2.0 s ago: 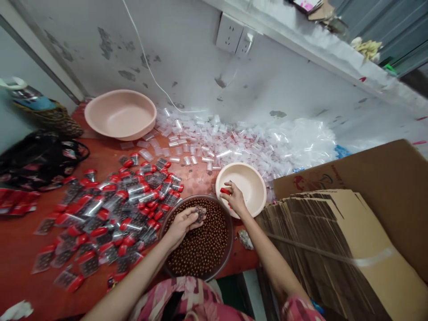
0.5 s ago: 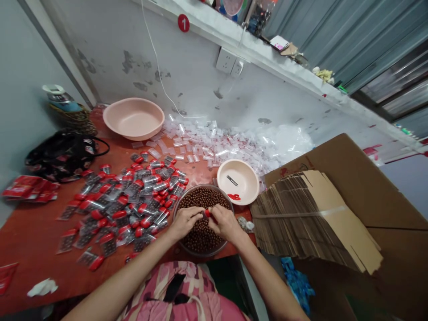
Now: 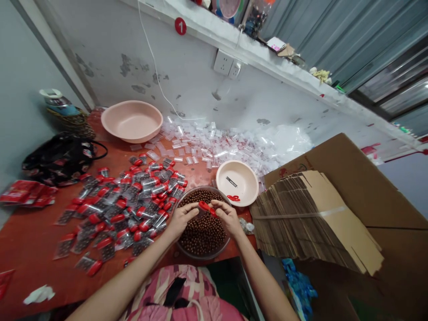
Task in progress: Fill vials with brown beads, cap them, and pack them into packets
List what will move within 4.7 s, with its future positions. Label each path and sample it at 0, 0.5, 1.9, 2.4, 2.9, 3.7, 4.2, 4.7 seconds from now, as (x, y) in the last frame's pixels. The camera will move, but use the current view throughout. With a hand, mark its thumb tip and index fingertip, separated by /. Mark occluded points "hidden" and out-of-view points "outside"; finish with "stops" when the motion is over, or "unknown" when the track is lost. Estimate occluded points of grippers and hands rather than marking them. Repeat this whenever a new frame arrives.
clear plastic vial: hidden hidden hidden (187, 159) (197, 174) (199, 215) (202, 213) (197, 219)
clear plastic vial: hidden hidden hidden hidden (196, 169) (206, 204) stops
left hand: (198, 210)/(201, 204) (197, 214)/(199, 208) (148, 182)/(147, 173) (166, 187)/(168, 178) (185, 186)/(185, 177) (193, 201)/(193, 196) (197, 216)/(201, 209) (186, 212)/(187, 207)
right hand: (215, 210)/(212, 203) (217, 214)/(213, 211) (194, 157)/(195, 157) (186, 158)/(190, 155) (193, 180)/(193, 169) (201, 216)/(197, 214) (201, 216)/(199, 211) (201, 220)/(196, 218)

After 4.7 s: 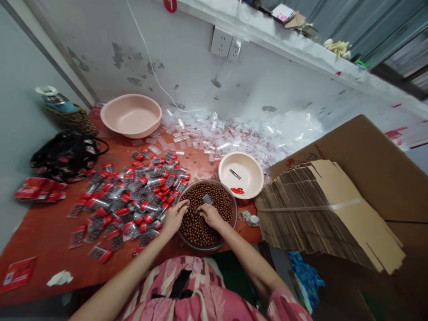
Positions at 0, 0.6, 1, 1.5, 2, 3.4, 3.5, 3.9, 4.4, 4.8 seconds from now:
clear plastic vial: (199, 212) (206, 204) (206, 205) (207, 209) (206, 207) (207, 194) (209, 194) (210, 197) (206, 208) (200, 218)
red flip cap: (239, 191) (239, 191) (239, 191) (239, 191) (239, 191) (230, 186) (231, 185) (228, 186) (212, 206) (206, 214)
left hand: (187, 206)/(189, 200) (201, 206)/(204, 200) (202, 208)/(205, 200) (199, 210)/(200, 203) (202, 211)/(204, 204) (198, 188)/(207, 188) (199, 190)/(206, 189) (209, 198)/(211, 193) (205, 210)/(210, 204) (199, 218)/(206, 211)
right hand: (203, 213)/(198, 211) (211, 207)/(210, 200) (214, 203)/(208, 197) (211, 208)/(208, 208) (215, 207)/(212, 203) (231, 186)/(232, 186) (231, 185)/(232, 185) (227, 188)/(227, 183) (211, 215)/(214, 207) (209, 219)/(208, 219)

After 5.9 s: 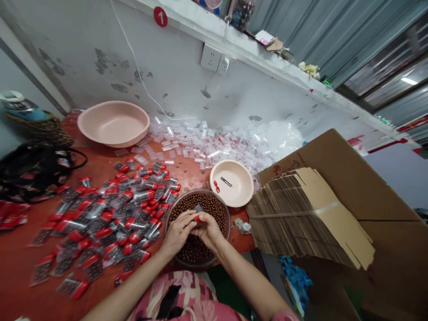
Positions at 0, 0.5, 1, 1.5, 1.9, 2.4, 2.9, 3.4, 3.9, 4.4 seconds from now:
clear plastic vial: (199, 209) (200, 208) (197, 214) (198, 223) (191, 237) (192, 222) (199, 223) (201, 220) (196, 213) (203, 202)
left hand: (195, 221)/(200, 214) (150, 197)/(148, 189) (182, 218)/(184, 208) (195, 226)/(197, 220) (192, 235)/(194, 232) (176, 232)/(177, 229) (195, 228)/(199, 218) (198, 221)/(200, 215) (195, 214)/(195, 211) (201, 204)/(203, 199)
right hand: (200, 217)/(197, 218) (205, 207)/(205, 202) (194, 212)/(197, 210) (200, 225)/(200, 222) (197, 239)/(188, 230) (195, 226)/(190, 220) (199, 232)/(197, 219) (207, 222)/(205, 219) (220, 187)/(220, 188) (218, 187)/(219, 180)

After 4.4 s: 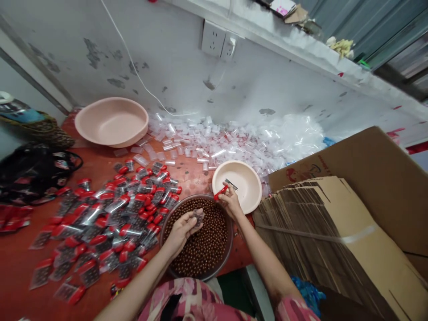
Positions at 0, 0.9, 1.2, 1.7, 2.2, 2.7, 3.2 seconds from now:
clear plastic vial: (199, 216) (191, 240) (186, 245) (187, 251) (184, 238) (185, 254) (160, 243)
red flip cap: (221, 192) (201, 230) (194, 236) (195, 242) (193, 230) (197, 244) (172, 231)
left hand: (196, 219)/(200, 212) (185, 244)/(191, 234) (182, 245)/(189, 237) (186, 250)/(192, 243) (181, 238)/(187, 227) (184, 252)/(192, 243) (159, 242)/(166, 231)
right hand: (218, 195)/(221, 186) (202, 242)/(197, 231) (195, 250)/(188, 238) (195, 254)/(189, 244) (200, 246)/(198, 227) (197, 251)/(189, 237) (170, 233)/(162, 229)

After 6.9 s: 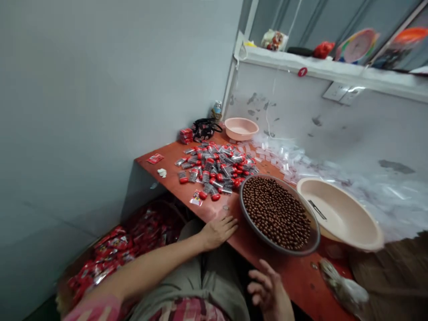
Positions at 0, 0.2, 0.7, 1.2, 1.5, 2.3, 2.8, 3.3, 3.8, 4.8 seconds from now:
gray bowl of brown beads: (278, 214) (282, 216) (282, 198) (283, 182) stops
red printed packet: (197, 198) (197, 198) (197, 198) (197, 198) (197, 198) (197, 198) (197, 198) (197, 198) (198, 199) (195, 214)
left hand: (230, 233)/(240, 228) (230, 232)/(236, 225) (230, 231)/(235, 224) (226, 234)/(233, 226) (224, 247)/(233, 231) (164, 157)/(153, 159) (175, 186)/(178, 178) (165, 172)/(166, 171) (196, 200)/(198, 193) (195, 214)/(196, 219)
right hand: (273, 271)/(261, 265) (280, 246)/(270, 248) (279, 216)/(273, 218) (289, 202)/(283, 202) (248, 214)/(247, 213) (239, 223)/(237, 221) (207, 209)/(201, 203) (201, 211)/(196, 209) (204, 206)/(202, 196) (211, 194)/(209, 192)

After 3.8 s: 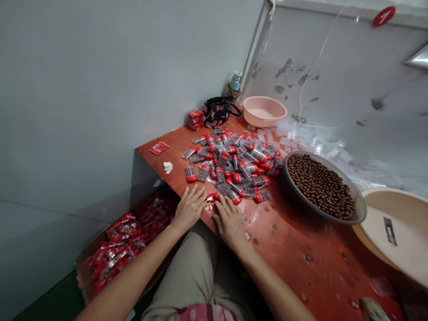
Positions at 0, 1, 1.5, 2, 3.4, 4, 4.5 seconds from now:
red printed packet: (209, 204) (206, 226) (201, 226) (203, 222) (211, 226) (209, 225) (207, 226)
red-capped vial of beads: (219, 194) (223, 195) (228, 192) (217, 238) (221, 240) (216, 235) (213, 233)
left hand: (207, 205)/(210, 195) (207, 229)/(208, 233) (202, 224)/(202, 228) (202, 220)/(203, 220) (221, 233)/(221, 237) (213, 232)/(221, 232) (215, 235)/(219, 234)
right hand: (217, 215)/(215, 202) (226, 202)/(224, 197) (227, 200)/(223, 195) (220, 245)/(218, 243) (221, 245)/(220, 247) (218, 245)/(219, 245) (217, 248)/(218, 246)

